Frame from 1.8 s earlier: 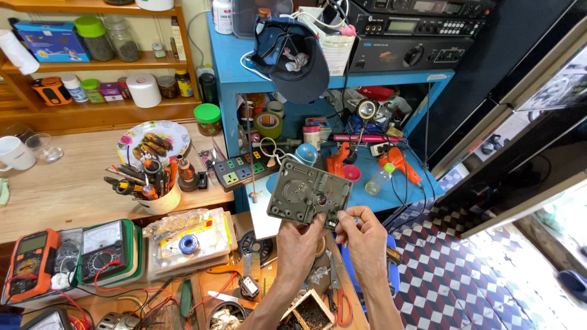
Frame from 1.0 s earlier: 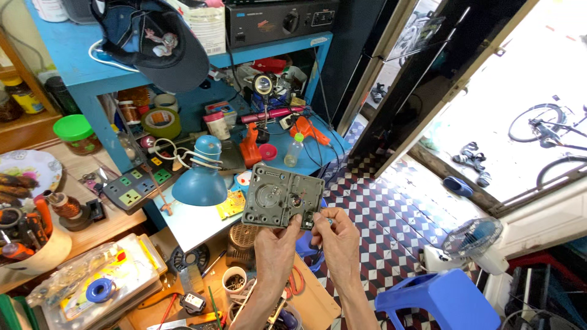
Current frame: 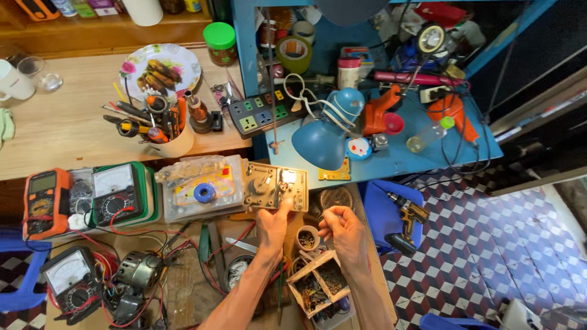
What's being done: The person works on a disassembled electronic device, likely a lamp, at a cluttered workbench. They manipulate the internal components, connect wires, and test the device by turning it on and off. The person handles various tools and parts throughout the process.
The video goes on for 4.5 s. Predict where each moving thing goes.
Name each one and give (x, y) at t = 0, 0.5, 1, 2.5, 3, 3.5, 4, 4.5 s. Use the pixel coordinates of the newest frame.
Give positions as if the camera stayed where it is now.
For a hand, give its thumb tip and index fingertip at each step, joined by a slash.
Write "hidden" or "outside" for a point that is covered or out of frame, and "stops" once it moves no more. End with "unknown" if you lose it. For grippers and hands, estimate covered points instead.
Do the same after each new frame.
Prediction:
gray-green plastic device housing: (276, 187) (287, 164) (286, 162) (290, 151) stops
left hand: (288, 199)/(291, 204) (297, 168)/(295, 169) (299, 172)/(292, 170) (298, 165)/(293, 157) stops
right hand: (327, 212)/(325, 213) (316, 169)/(313, 175) (313, 168)/(311, 176) (309, 173)/(308, 170) (308, 171)/(305, 170) stops

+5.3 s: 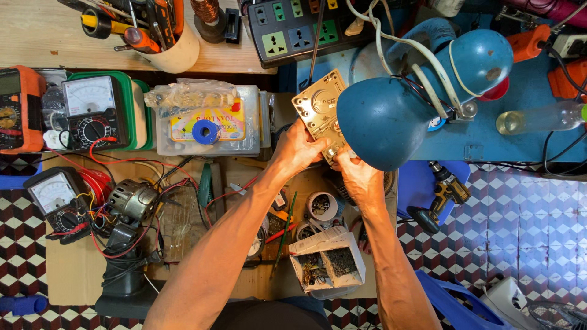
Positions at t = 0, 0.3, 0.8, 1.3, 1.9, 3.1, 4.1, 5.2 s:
gray-green plastic device housing: (325, 113) (320, 113) (306, 119) (310, 120) (311, 119) (309, 118) (311, 119) (298, 122)
left hand: (328, 139)/(323, 123) (324, 138)/(319, 132) (316, 143)/(310, 146) (318, 144)/(310, 146) (319, 145)/(311, 145) (319, 141)/(309, 142) (319, 143)/(309, 141) (312, 142)/(304, 150)
right hand: (345, 148)/(346, 153) (345, 145)/(342, 148) (334, 141)/(335, 141) (336, 140)/(336, 144) (337, 140)/(334, 144) (343, 135)/(342, 136) (338, 141)/(336, 147) (354, 152)/(349, 150)

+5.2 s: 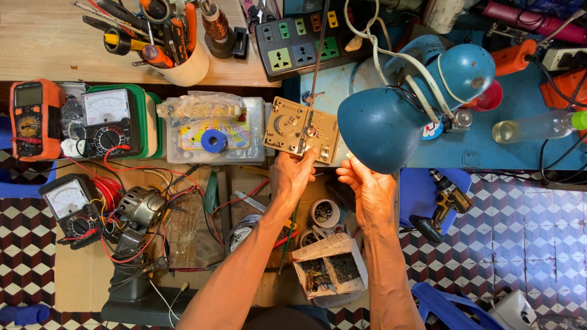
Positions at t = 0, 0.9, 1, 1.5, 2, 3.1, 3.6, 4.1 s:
left hand: (315, 148)/(308, 157) (315, 230)/(321, 224) (314, 236)/(320, 229) (310, 236)/(314, 228) (313, 231)/(317, 227) (317, 238)/(319, 232) (319, 239)/(320, 230) (315, 250)/(322, 223)
right hand: (354, 158)/(350, 156) (331, 238)/(330, 224) (331, 240)/(327, 229) (326, 238)/(321, 230) (326, 237)/(324, 229) (327, 243)/(326, 235) (328, 234)/(326, 230) (332, 230)/(329, 223)

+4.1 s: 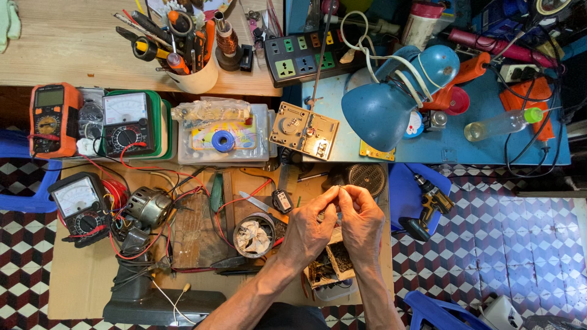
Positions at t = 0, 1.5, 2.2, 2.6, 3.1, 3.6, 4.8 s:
gray-green plastic device housing: (305, 130) (305, 130) (311, 126) (317, 125) (316, 125) (314, 125) (321, 128)
tiny metal wire part: (340, 186) (329, 173) hidden hidden hidden hidden hidden
left hand: (332, 204)/(336, 185) (324, 174)/(324, 176) (295, 117)/(288, 122) (326, 137)/(320, 128) (339, 141)/(331, 135) (336, 141)/(330, 140) (339, 142)/(334, 149)
right hand: (343, 193)/(339, 190) (336, 174)/(328, 175) (345, 134)/(347, 133) (350, 136)/(352, 135) (353, 141)/(356, 138) stops

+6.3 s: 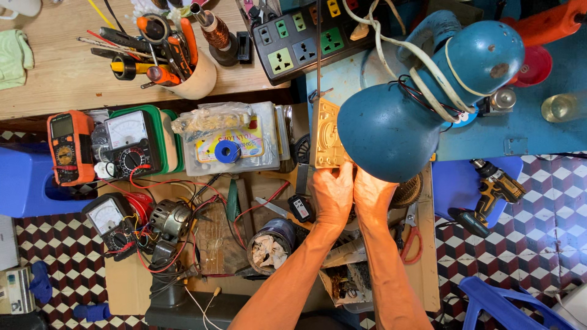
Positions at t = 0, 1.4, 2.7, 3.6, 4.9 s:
gray-green plastic device housing: (328, 136) (314, 138) stops
left hand: (346, 162)/(344, 167) (334, 155)/(338, 157) (336, 154)/(340, 157) (338, 153)/(341, 157) (340, 155)/(341, 178)
right hand: (362, 156)/(370, 149) (364, 158)/(370, 153) (364, 156)/(371, 148) (352, 159)/(359, 155) (355, 161)/(359, 160)

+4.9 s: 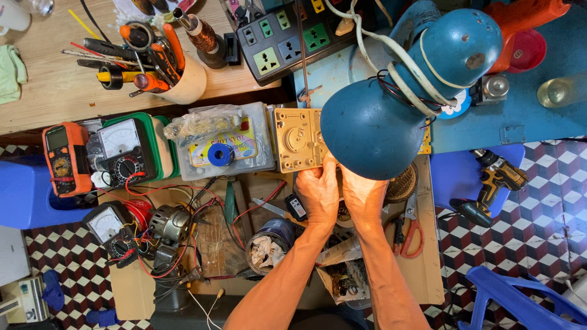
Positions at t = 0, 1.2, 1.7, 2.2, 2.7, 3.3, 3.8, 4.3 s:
left hand: (330, 152)/(332, 175) (330, 153)/(336, 166) (332, 155)/(334, 169) (333, 154)/(333, 175) (336, 155)/(333, 167) (330, 154)/(332, 168) (330, 153)/(332, 171) (330, 148)/(331, 162)

